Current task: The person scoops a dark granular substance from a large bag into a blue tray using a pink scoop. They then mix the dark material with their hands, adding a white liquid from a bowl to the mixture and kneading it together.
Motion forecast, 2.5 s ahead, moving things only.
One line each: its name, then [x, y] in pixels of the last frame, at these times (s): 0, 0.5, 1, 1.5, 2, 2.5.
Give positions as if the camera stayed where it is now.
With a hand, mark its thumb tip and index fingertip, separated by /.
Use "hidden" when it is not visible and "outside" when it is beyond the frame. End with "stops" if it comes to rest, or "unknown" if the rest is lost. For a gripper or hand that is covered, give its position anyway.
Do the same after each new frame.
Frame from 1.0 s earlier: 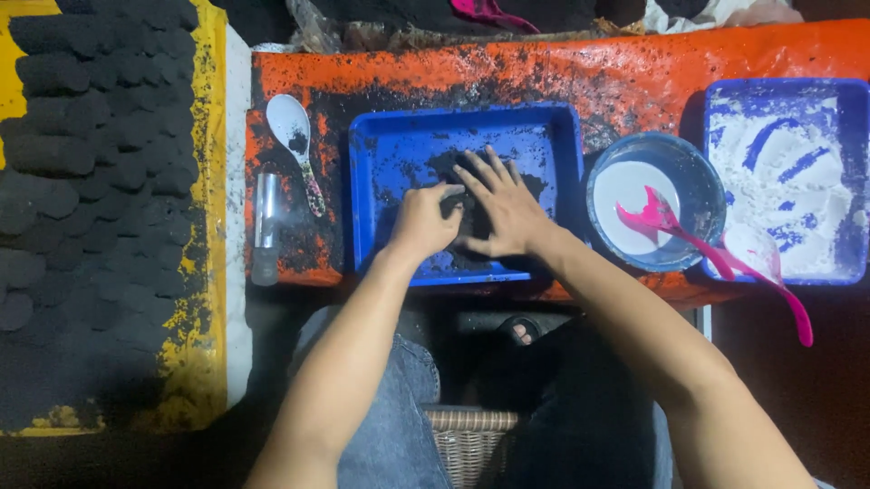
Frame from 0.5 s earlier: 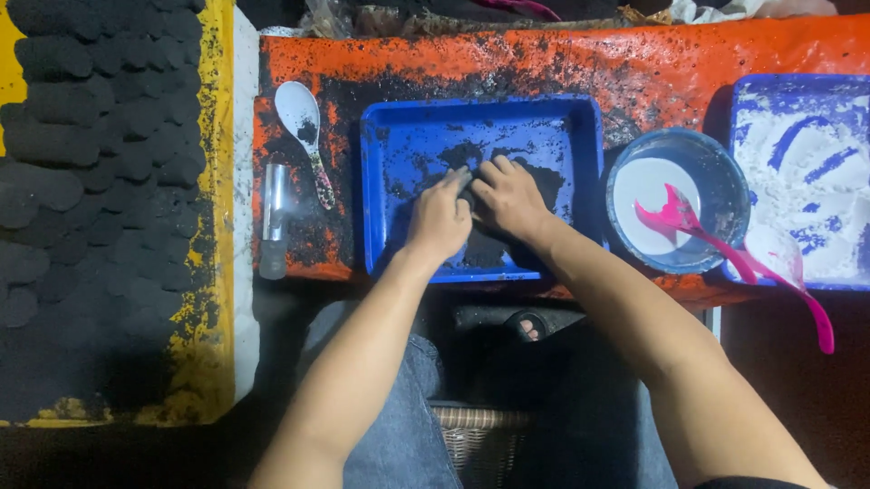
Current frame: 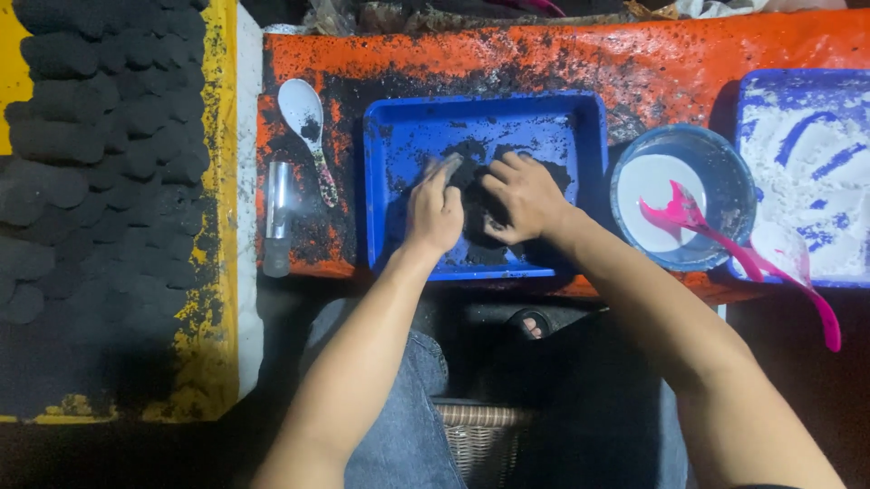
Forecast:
dark granular mixture: [478, 211] [496, 219] [481, 212] [497, 205] [500, 198] [492, 195]
left hand: [447, 189]/[460, 161] [491, 183]/[495, 163] [449, 157]/[444, 141] [447, 184]/[460, 224] [496, 220]/[480, 237] [473, 236]/[474, 145]
right hand: [484, 228]/[490, 189] [499, 180]/[495, 150] [485, 158]/[473, 130] [540, 189]/[537, 191] [504, 234]/[510, 215] [505, 238]/[515, 148]

